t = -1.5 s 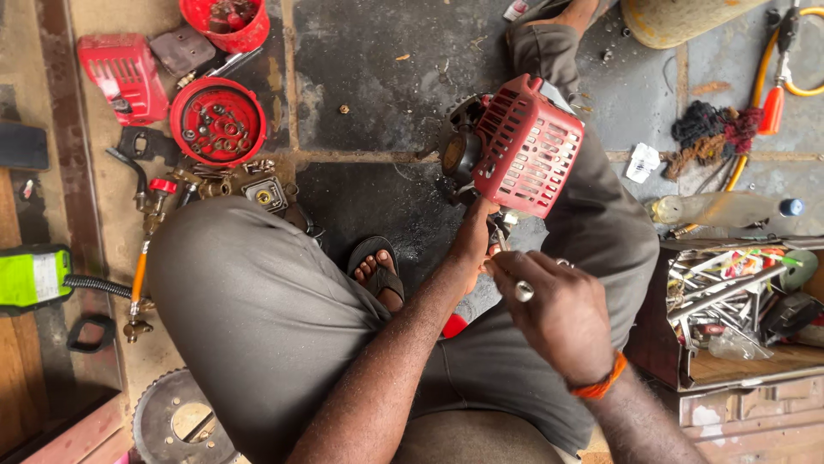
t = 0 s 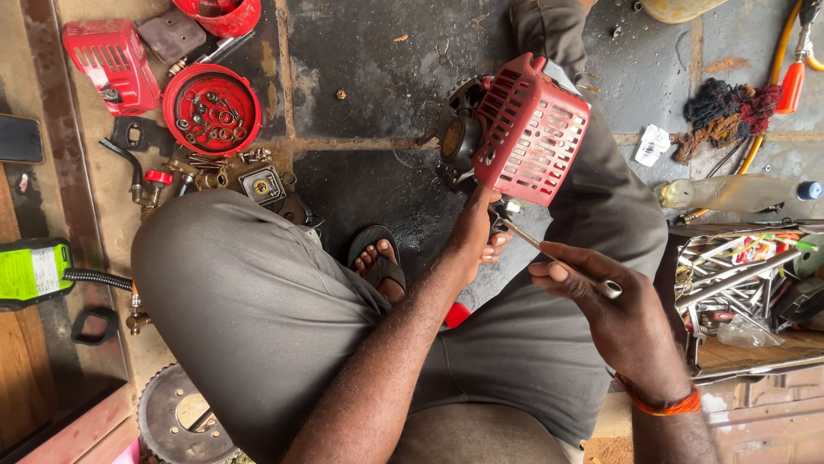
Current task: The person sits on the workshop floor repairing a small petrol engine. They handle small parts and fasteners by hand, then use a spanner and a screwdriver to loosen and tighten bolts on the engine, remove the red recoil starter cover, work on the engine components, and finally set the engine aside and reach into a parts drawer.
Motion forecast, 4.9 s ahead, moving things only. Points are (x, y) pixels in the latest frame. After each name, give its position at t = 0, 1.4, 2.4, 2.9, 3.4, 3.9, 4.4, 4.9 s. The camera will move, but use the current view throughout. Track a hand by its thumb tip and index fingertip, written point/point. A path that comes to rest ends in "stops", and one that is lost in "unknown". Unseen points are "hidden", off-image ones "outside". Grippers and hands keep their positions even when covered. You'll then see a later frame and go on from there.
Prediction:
long metal socket spanner: (560, 258) (578, 249) (558, 260) (557, 257) (517, 255) (539, 244) (570, 256) (565, 254)
right hand: (556, 269)/(545, 248) (614, 235)/(568, 242) (549, 273)/(542, 249) (546, 278)/(543, 246) (499, 262)/(506, 244) (518, 246)/(521, 235) (562, 258)/(555, 243) (557, 260)/(551, 248)

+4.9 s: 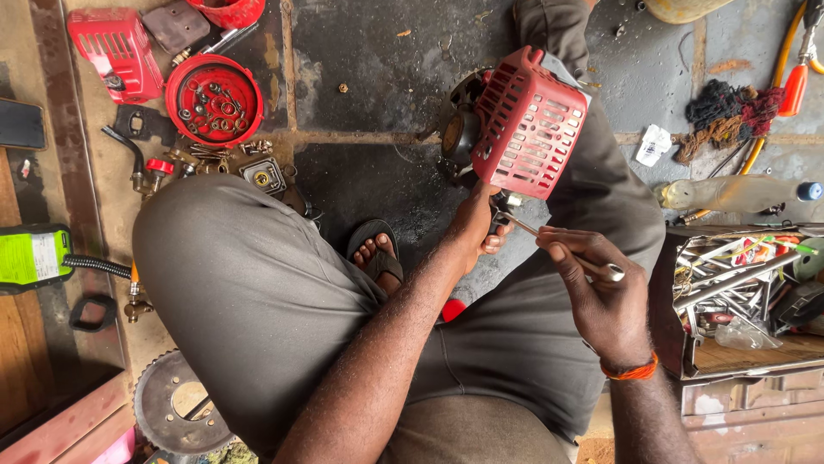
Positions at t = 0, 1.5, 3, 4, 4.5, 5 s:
long metal socket spanner: (561, 245) (562, 235) (545, 247) (578, 231) (567, 245) (517, 240)
right hand: (554, 251)/(547, 239) (558, 238)/(554, 223) (533, 257)/(536, 238) (577, 228)/(563, 222) (568, 250)/(555, 242) (508, 241)/(509, 227)

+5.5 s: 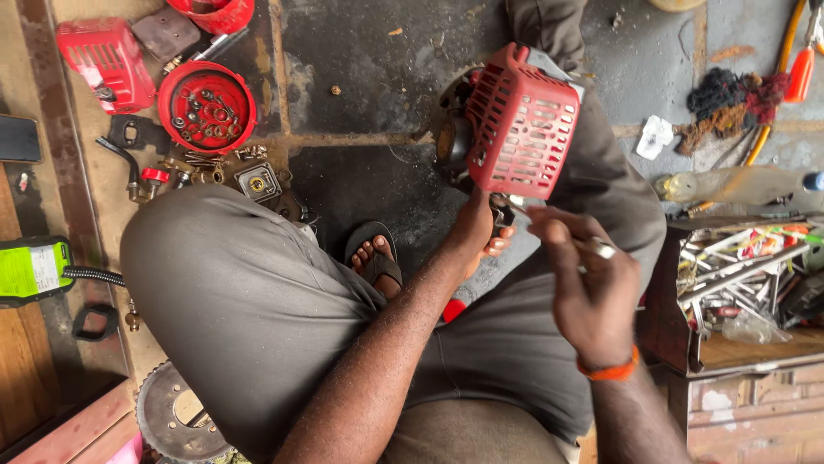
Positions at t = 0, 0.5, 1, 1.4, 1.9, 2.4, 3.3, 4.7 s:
long metal socket spanner: (558, 228) (561, 248) (525, 254) (523, 244) (561, 244) (550, 255) (494, 275) hidden
left hand: (482, 171)/(514, 207) (483, 169)/(507, 211) (485, 180)/(501, 205) (489, 178)/(504, 210) (485, 176)/(504, 211) (486, 184)/(502, 214) (485, 175)/(511, 188) (577, 161)/(534, 44)
right hand: (555, 228)/(540, 218) (575, 256)/(552, 249) (516, 256)/(515, 241) (510, 252)/(510, 232) (574, 251)/(550, 243) (562, 261)/(544, 247) (501, 285)/(500, 260) (590, 158)/(574, 146)

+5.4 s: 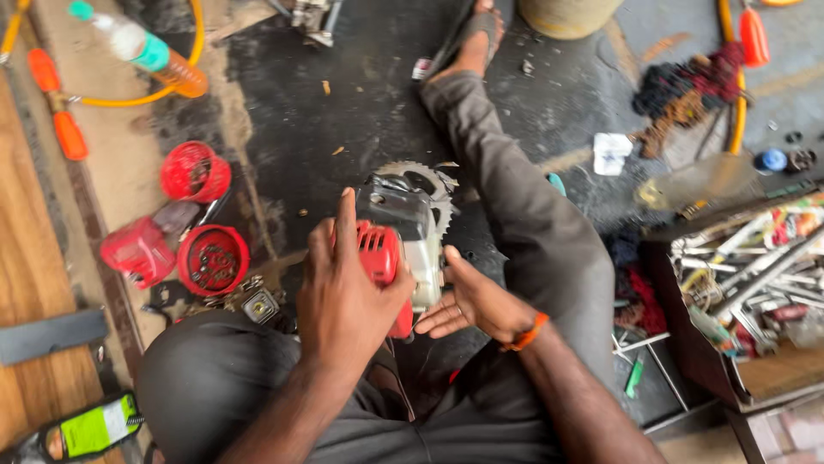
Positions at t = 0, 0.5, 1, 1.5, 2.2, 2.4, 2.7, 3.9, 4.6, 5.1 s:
small petrol engine with red cover: (393, 251) (412, 216) (415, 179) (417, 190) (443, 204) (446, 202) (430, 192) (412, 186) (390, 215) (397, 203)
left hand: (402, 264)/(339, 182) (341, 274)/(359, 178) (353, 193)/(404, 125) (384, 165)/(420, 126) (409, 179)/(460, 145) (406, 187)/(437, 152) (369, 168)/(382, 158) (357, 119)/(377, 138) (398, 190)/(366, 121) (412, 185)/(362, 140)
right hand: (456, 244)/(413, 287) (452, 236)/(415, 224) (435, 233)/(399, 240) (408, 255)/(365, 251) (555, 215)/(527, 221) (481, 218)/(456, 215) (477, 220)/(463, 217) (394, 239)/(388, 233) (386, 253)/(420, 254) (396, 228)/(422, 238)

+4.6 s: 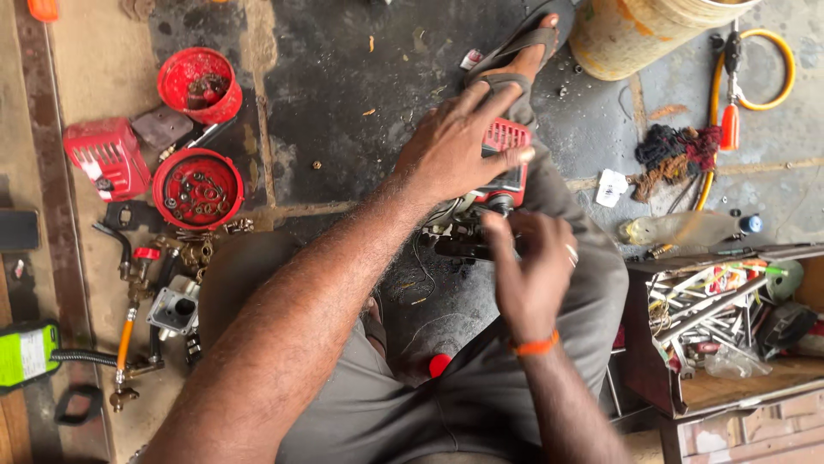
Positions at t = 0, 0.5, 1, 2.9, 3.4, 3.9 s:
left hand: (530, 163)/(510, 89) (529, 163)/(485, 106) (527, 149)/(478, 97) unknown
right hand: (495, 220)/(520, 230) (497, 200)/(513, 216) (510, 221)/(503, 252) (591, 338)/(596, 333) (538, 368)/(539, 359) (606, 343)/(611, 345)

